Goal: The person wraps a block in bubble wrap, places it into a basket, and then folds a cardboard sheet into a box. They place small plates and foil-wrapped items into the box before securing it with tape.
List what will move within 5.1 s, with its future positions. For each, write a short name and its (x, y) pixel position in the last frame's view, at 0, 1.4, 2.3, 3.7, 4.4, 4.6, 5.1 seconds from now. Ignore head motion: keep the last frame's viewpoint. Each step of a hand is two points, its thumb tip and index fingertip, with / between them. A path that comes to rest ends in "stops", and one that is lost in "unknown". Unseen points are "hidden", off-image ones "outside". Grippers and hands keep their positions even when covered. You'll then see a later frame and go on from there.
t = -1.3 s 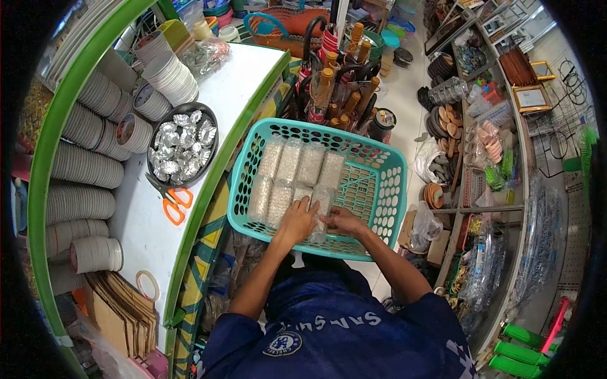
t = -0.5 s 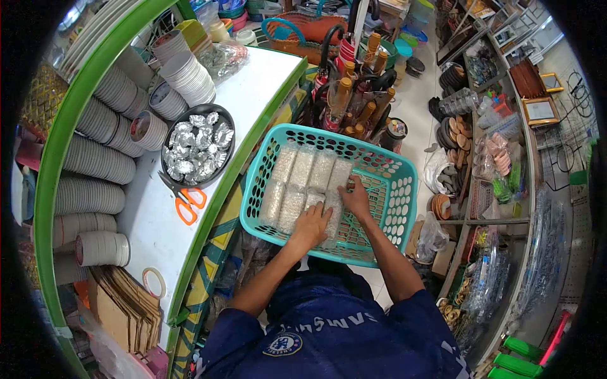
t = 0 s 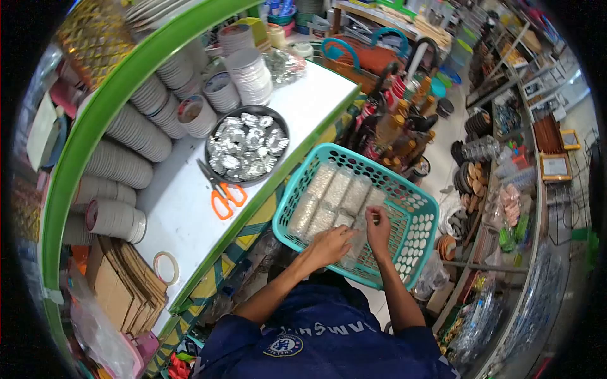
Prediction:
small brown cardboard box: (112, 289) (112, 289) (113, 293) (143, 254) (157, 241) (148, 244) (144, 239)
left hand: (348, 246)/(355, 231) (169, 272)/(170, 268) (148, 309)/(150, 300) (175, 293)/(180, 289) (157, 273)/(155, 262) (162, 271)/(159, 262) (163, 271)/(156, 263)
right hand: (367, 212)/(369, 208) (180, 239)/(179, 236) (122, 281)/(126, 271) (162, 246)/(154, 231) (177, 197)/(175, 183) (150, 225)/(141, 216) (135, 260)/(123, 253)

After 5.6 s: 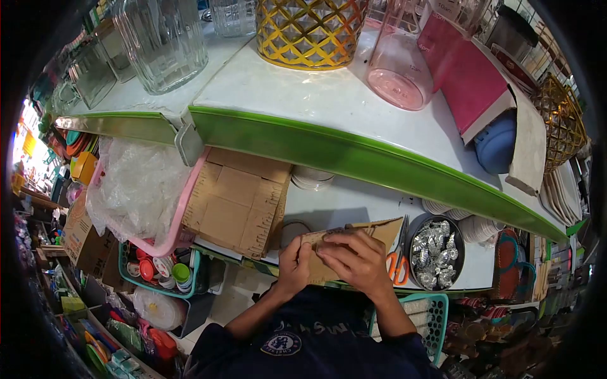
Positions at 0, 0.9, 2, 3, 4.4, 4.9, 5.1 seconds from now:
left hand: (307, 243)/(313, 240) (303, 223)/(309, 224) (306, 242)/(315, 235) (325, 263)/(327, 234) (307, 232)/(327, 228) (298, 230)/(341, 230) (297, 230)/(342, 232)
right hand: (328, 253)/(327, 246) (316, 288)/(319, 284) (360, 256)/(405, 225) (358, 271)/(392, 239) (357, 271)/(365, 262) (346, 275)/(350, 270) (342, 277)/(347, 266)

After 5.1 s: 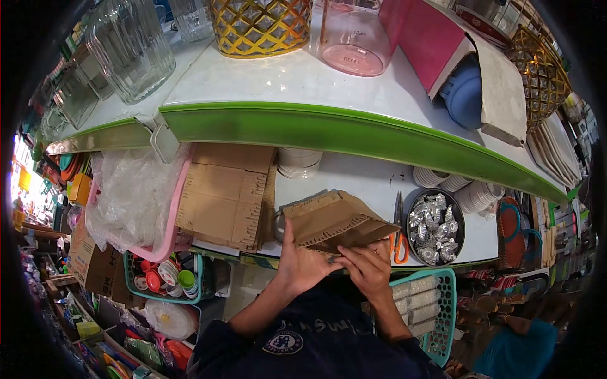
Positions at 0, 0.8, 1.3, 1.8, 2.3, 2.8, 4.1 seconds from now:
small brown cardboard box: (337, 223) (328, 210) stops
left hand: (285, 217)/(332, 214) (291, 218)/(326, 214) (299, 222)/(326, 218) (305, 225)/(326, 220) (301, 222)/(323, 217) (294, 216)/(316, 211) (297, 220)/(320, 215)
right hand: (337, 260)/(340, 247) (361, 249)/(362, 245) (353, 255)/(354, 245) (356, 258)/(354, 253) (357, 254)/(350, 248) (358, 259)/(354, 258) (340, 268)/(342, 264)

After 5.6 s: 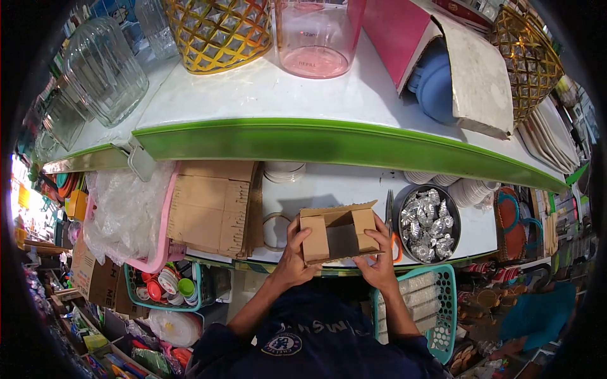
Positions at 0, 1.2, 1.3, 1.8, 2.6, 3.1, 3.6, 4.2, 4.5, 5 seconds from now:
roll of clear tape: (276, 232) (276, 232) (276, 232) (276, 232) (277, 229) (282, 234) (276, 241) (275, 250) (278, 252) (296, 259)
orange-handled scissors: (391, 233) (391, 233) (391, 233) (391, 233) (386, 231) (385, 232) (381, 239) (413, 259) (387, 266) (329, 279)
left hand: (326, 265)/(309, 228) (315, 243)/(304, 225) (316, 243)/(305, 226) (315, 243)/(307, 226) (287, 251)/(286, 240) (289, 252)/(285, 244) (290, 262)/(282, 251) (291, 271)/(278, 260) (293, 274)/(282, 262) (312, 289)/(307, 277)
right hand: (349, 258)/(363, 231) (362, 240)/(366, 215) (362, 241)/(365, 217) (361, 239)/(365, 216) (389, 237)/(392, 230) (381, 253)/(391, 236) (374, 260)/(384, 239) (384, 276)/(402, 253) (367, 280)/(382, 259) (331, 288)/(326, 267)

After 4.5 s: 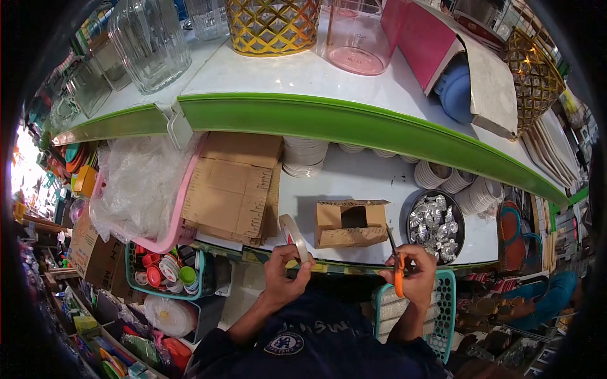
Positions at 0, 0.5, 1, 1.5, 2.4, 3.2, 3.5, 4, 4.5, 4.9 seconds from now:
roll of clear tape: (294, 240) (312, 247) (299, 236) (297, 227) (293, 226) (310, 242) (318, 244) (313, 245) (308, 245) (305, 247)
orange-handled scissors: (396, 262) (341, 270) (396, 250) (395, 249) (380, 249) (384, 246) stops
left hand: (308, 262)/(298, 249) (325, 277)/(323, 264) (310, 262)/(302, 249) (296, 247)/(291, 242) (290, 245)/(285, 241) (321, 276)/(321, 265) (330, 276)/(328, 267) (331, 274)/(329, 267) (324, 272)/(326, 266) (325, 271)/(323, 269)
right hand: (379, 271)/(395, 252) (346, 276)/(344, 254) (385, 245)/(402, 221) (394, 257)/(405, 243) (386, 243)/(394, 242) (315, 275)/(312, 253) (323, 274)/(317, 257) (322, 272)/(318, 261) (319, 272)/(312, 260) (314, 272)/(308, 262)

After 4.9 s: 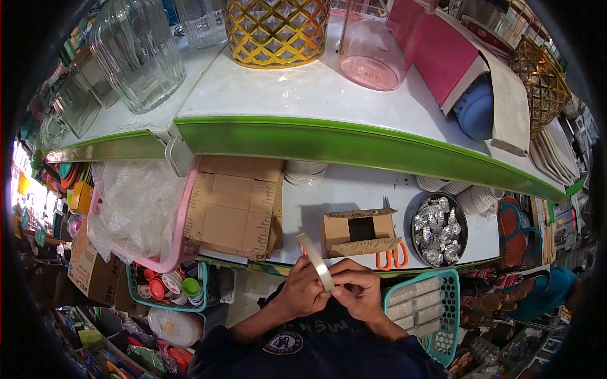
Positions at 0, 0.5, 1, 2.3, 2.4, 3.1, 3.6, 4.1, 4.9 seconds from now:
roll of clear tape: (315, 262) (313, 260) (313, 255) (290, 268) (287, 270) (269, 277) (278, 275) (275, 274) (281, 270)
left hand: (336, 284)/(333, 282) (333, 279)/(328, 279) (329, 280)/(322, 276) (299, 281)/(286, 259) (295, 281)/(282, 262) (278, 287)/(266, 270) (280, 288)/(279, 283) (275, 289)/(278, 287) (278, 286)/(283, 283)
right hand: (327, 288)/(321, 278) (326, 285)/(321, 276) (335, 274)/(334, 262) (294, 276)/(296, 271) (291, 279)/(292, 274) (275, 288)/(274, 280) (295, 300)/(282, 289) (419, 232)/(420, 234) (399, 261)/(400, 245)

